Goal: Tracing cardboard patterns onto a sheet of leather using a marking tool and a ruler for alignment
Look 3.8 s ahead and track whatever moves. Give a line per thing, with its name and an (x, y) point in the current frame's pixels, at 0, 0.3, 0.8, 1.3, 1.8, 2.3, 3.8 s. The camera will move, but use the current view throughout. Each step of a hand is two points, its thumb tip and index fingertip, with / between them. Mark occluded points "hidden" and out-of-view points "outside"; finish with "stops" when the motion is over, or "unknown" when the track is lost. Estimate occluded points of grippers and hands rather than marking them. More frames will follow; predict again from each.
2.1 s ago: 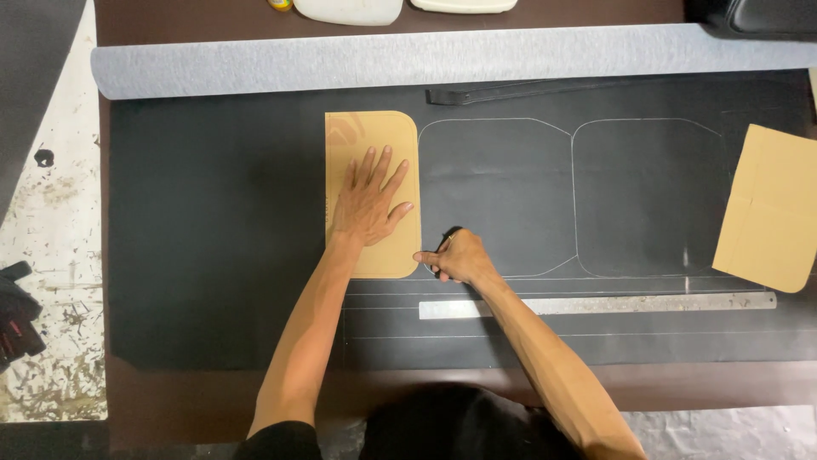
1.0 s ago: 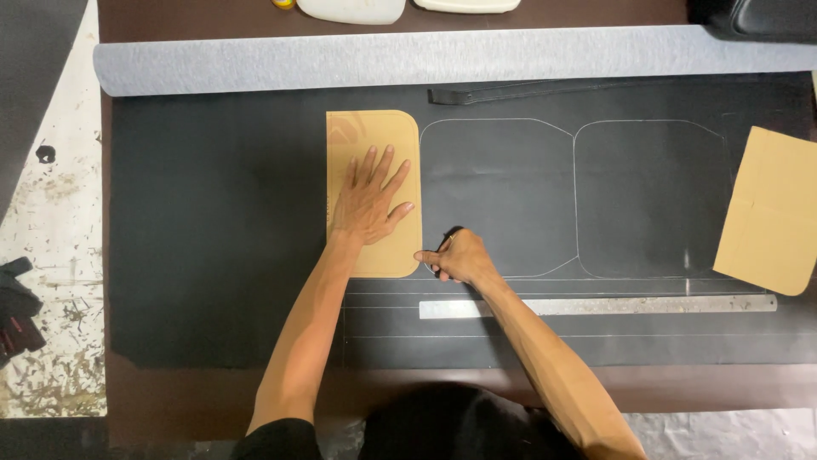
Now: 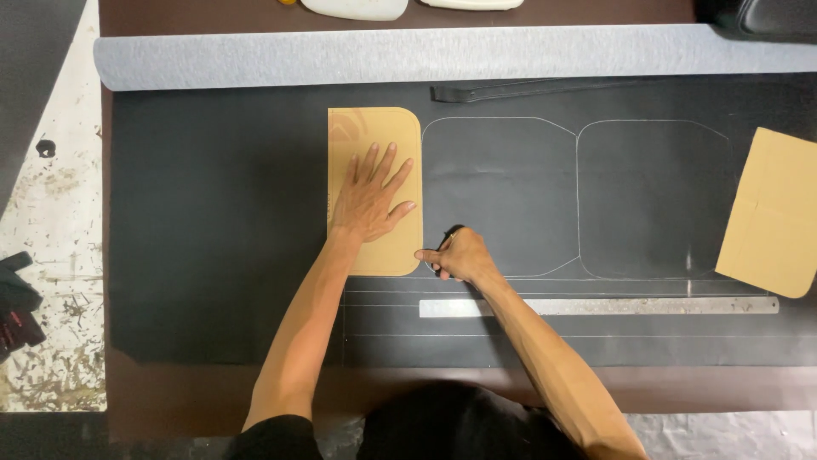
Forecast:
thin gold marking pen: (447, 240) (447, 240) (446, 239) (445, 242) (471, 242) (441, 218) (420, 242)
left hand: (416, 203)/(411, 163) (417, 203)/(411, 163) (398, 228)/(404, 206) (381, 247)/(407, 227) (368, 259)/(411, 230) stops
right hand: (417, 258)/(433, 269) (416, 258)/(432, 269) (418, 257)/(433, 269) (416, 258)/(432, 270) (458, 230)/(451, 244) (451, 223)/(442, 215) (421, 250)/(417, 247)

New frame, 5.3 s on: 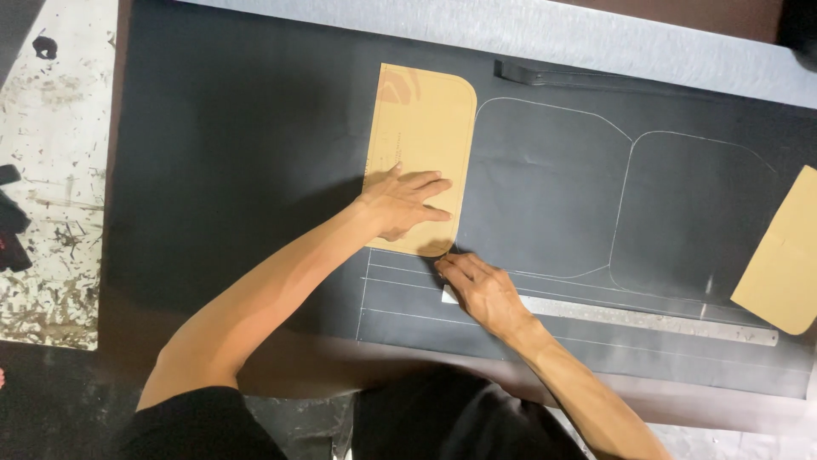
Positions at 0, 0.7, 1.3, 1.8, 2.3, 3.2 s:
thin gold marking pen: (443, 259) (415, 257) (359, 253) (451, 235) (444, 242) (360, 254)
left hand: (395, 231)/(450, 217) (398, 233)/(449, 218) (398, 231)/(447, 214) (398, 236)/(445, 208) (416, 232)/(412, 189) (383, 224)/(387, 202)
right hand: (445, 272)/(439, 269) (415, 268)/(413, 268) (354, 254)/(358, 256) (450, 241)/(451, 249) (448, 250)/(453, 257) (384, 201)/(372, 196)

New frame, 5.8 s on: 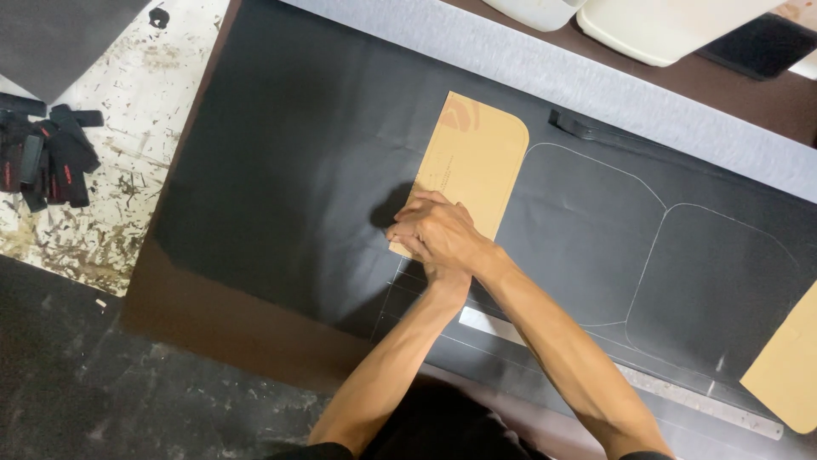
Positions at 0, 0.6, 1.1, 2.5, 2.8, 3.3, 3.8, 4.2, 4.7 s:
thin gold marking pen: (392, 235) (441, 175) (498, 216) (413, 189) (411, 188) (442, 137) (493, 175) (502, 171) (511, 166)
left hand: (456, 254)/(435, 237) (449, 249)/(455, 211) (443, 248)/(455, 208) (465, 218)/(452, 209) (465, 219)/(445, 205) (455, 230)/(462, 193) (461, 218)/(461, 192) (474, 189)/(468, 184) (481, 170)/(477, 149)
right hand: (399, 235)/(403, 229) (441, 169)/(437, 170) (499, 194)/(493, 204) (418, 184)/(412, 184) (414, 186)/(409, 185) (447, 130)/(445, 138) (505, 152)/(497, 165) (503, 150)/(495, 160) (515, 148)/(504, 154)

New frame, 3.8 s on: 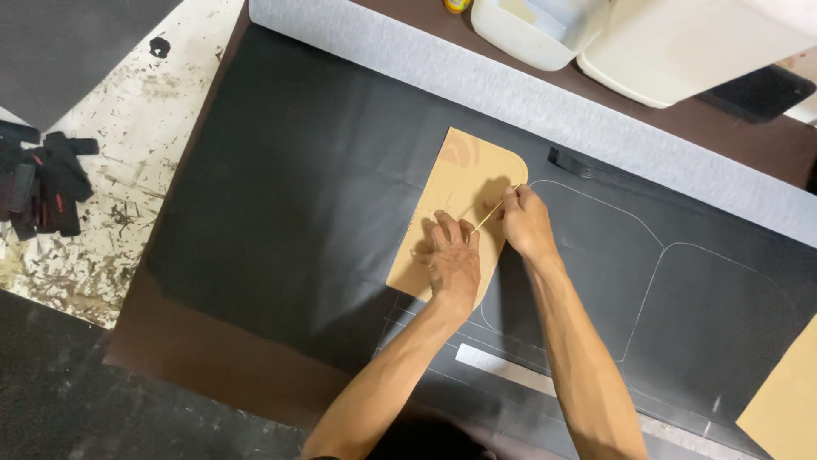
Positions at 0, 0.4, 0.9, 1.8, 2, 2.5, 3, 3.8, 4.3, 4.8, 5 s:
thin gold marking pen: (493, 211) (501, 206) (511, 202) (434, 179) (433, 178) (445, 148) (456, 118) (463, 109) stops
left hand: (460, 254)/(460, 226) (474, 223)/(467, 217) (481, 204)/(477, 182) (479, 208)/(473, 198) (478, 209)/(471, 201) (478, 193)/(477, 195) (478, 192)/(483, 172) (476, 185)/(485, 158) (472, 187)/(487, 157) (465, 192)/(472, 165) (468, 191)/(479, 164)
right hand: (505, 189)/(497, 201) (503, 188)/(495, 195) (515, 184)/(504, 189) (440, 176)/(434, 177) (438, 176)/(433, 177) (451, 145)/(447, 146) (463, 116)/(459, 118) (469, 105)/(464, 107) stops

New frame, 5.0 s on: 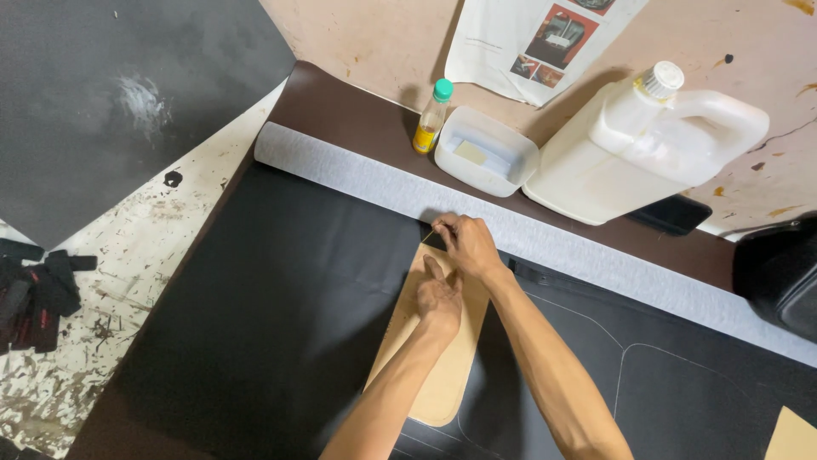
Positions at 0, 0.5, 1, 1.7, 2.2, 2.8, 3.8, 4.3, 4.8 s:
thin gold marking pen: (433, 233) (442, 241) (469, 251) (486, 258) (505, 277) (493, 330) (501, 450) (501, 458) outside
left hand: (440, 300)/(448, 275) (447, 295)/(460, 270) (444, 296)/(458, 270) (464, 291)/(471, 274) (465, 295)/(478, 278) (459, 302)/(476, 278) (441, 323)/(470, 284) (423, 373)/(384, 322) (420, 371)/(382, 319)
right hand: (436, 228)/(434, 228) (449, 236)/(445, 235) (479, 248)/(475, 248) (495, 256)/(490, 255) (512, 279)/(507, 275) (495, 337)/(494, 334) (509, 423)/(493, 430) (509, 432)/(494, 444) (494, 456)/outside

